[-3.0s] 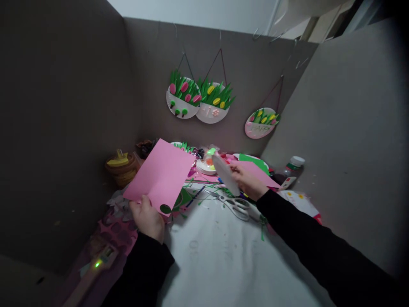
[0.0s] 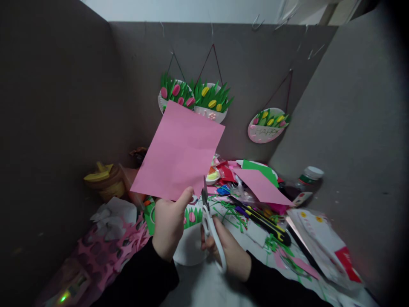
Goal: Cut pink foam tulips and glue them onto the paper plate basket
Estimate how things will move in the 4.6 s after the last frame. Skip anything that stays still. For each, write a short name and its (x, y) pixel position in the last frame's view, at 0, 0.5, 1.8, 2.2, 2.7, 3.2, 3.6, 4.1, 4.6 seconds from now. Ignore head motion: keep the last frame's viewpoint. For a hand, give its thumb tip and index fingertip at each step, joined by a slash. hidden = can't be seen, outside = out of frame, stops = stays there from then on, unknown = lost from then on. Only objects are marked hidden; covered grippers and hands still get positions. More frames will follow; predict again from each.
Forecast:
pink foam sheet with oval holes: (179, 155) (181, 159) (184, 156) (186, 158) (190, 161) (192, 162) (194, 166) (201, 168) (199, 172)
left hand: (191, 188)/(192, 198) (195, 192)/(196, 201) (188, 187)/(188, 196) (184, 186)/(181, 187) (182, 187)/(178, 184) (183, 187)/(179, 177) (179, 186)/(176, 172) (179, 190)/(178, 177) (178, 189)/(177, 175)
right hand: (201, 238)/(203, 232) (203, 238)/(205, 231) (202, 242)/(205, 237) (199, 243)/(204, 240) (201, 248)/(204, 240) (200, 247)/(206, 240) (199, 250)/(206, 242) (206, 254)/(208, 241) (200, 253)/(208, 244)

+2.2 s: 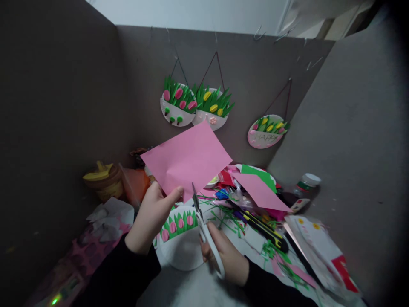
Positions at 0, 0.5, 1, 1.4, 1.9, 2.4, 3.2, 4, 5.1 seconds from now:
pink foam sheet with oval holes: (187, 160) (191, 163) (192, 164) (194, 168) (201, 171) (199, 174) (208, 181) (210, 194) (212, 197)
left hand: (184, 189)/(181, 189) (182, 189)/(178, 186) (182, 189)/(179, 179) (179, 188)/(176, 174) (179, 192)/(178, 179) (177, 191)/(176, 177) (174, 192)/(176, 177) (175, 187)/(171, 173) (182, 191)/(179, 182)
right hand: (197, 246)/(201, 243) (199, 251)/(202, 244) (198, 251)/(203, 244) (196, 254)/(204, 246) (203, 258)/(205, 245) (198, 256)/(206, 248) (204, 259)/(206, 247) (202, 260)/(205, 247) (207, 257)/(206, 245)

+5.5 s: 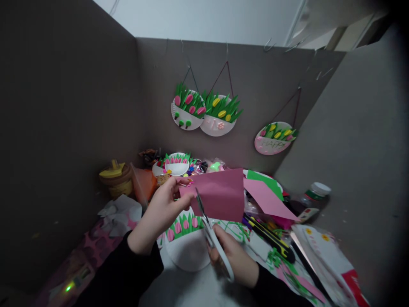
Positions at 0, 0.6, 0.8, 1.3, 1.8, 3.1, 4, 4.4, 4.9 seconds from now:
pink foam sheet with oval holes: (219, 194) (215, 204) (213, 205) (219, 202) (217, 204) (205, 208) (199, 208) (195, 208) (187, 207)
left hand: (193, 194)/(190, 184) (190, 192)/(188, 182) (188, 192)/(186, 182) (199, 191)/(194, 199) (198, 193)/(193, 203) (193, 192)/(187, 206) stops
right hand: (212, 259)/(210, 245) (212, 259)/(212, 247) (213, 259)/(211, 248) (213, 257)/(209, 242) (214, 258)/(210, 244) (216, 254)/(216, 241) (214, 252)/(214, 241) (214, 253)/(216, 240) (212, 255)/(220, 240)

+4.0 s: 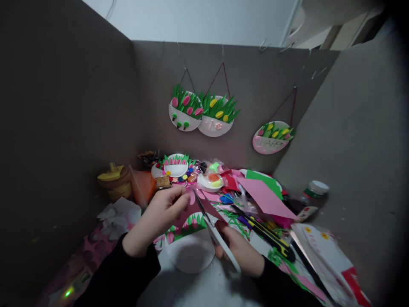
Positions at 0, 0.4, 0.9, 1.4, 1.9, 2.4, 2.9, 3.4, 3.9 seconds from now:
pink foam sheet with oval holes: (197, 209) (193, 209) (185, 209) (182, 212) (183, 213) (186, 212) (182, 212) stops
white-handled scissors: (213, 229) (212, 229) (213, 231) (212, 231) (212, 230) (211, 230) (229, 205) (224, 218) (227, 226)
small pink foam oval: (190, 197) (188, 197) (187, 197) (186, 198) (184, 197) (182, 194) (173, 184) (184, 189) (203, 230)
left hand: (190, 196)/(183, 210) (189, 193)/(187, 206) (189, 194)/(184, 207) (189, 196)/(186, 208) (188, 194)/(185, 205) (185, 191)/(182, 204) (177, 183)/(178, 191) (184, 189)/(184, 184) (203, 226)/(203, 214)
right hand: (213, 254)/(214, 242) (213, 254)/(216, 241) (211, 256)/(219, 241) (214, 256)/(220, 243) (214, 256)/(218, 242) (215, 258)/(219, 243) (226, 215)/(232, 212) (227, 223)/(229, 220) (213, 232)/(212, 227)

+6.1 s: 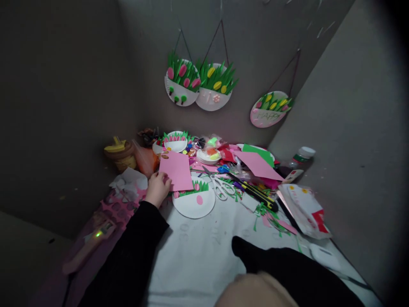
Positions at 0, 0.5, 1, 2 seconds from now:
pink foam sheet with oval holes: (175, 171) (197, 174) (215, 234) (167, 153)
left hand: (169, 179)/(168, 175) (174, 178)/(174, 169) (191, 209)/(194, 206) (166, 172)/(164, 162)

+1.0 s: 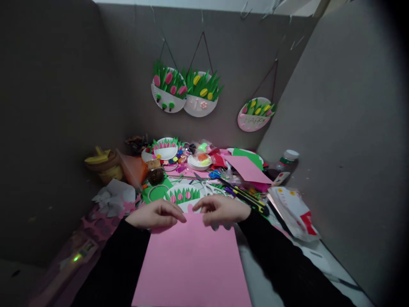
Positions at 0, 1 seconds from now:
pink foam sheet with oval holes: (192, 261) (150, 165)
left hand: (179, 223)/(182, 219) (153, 183)/(151, 173)
right hand: (205, 223)/(196, 215) (196, 200)/(190, 195)

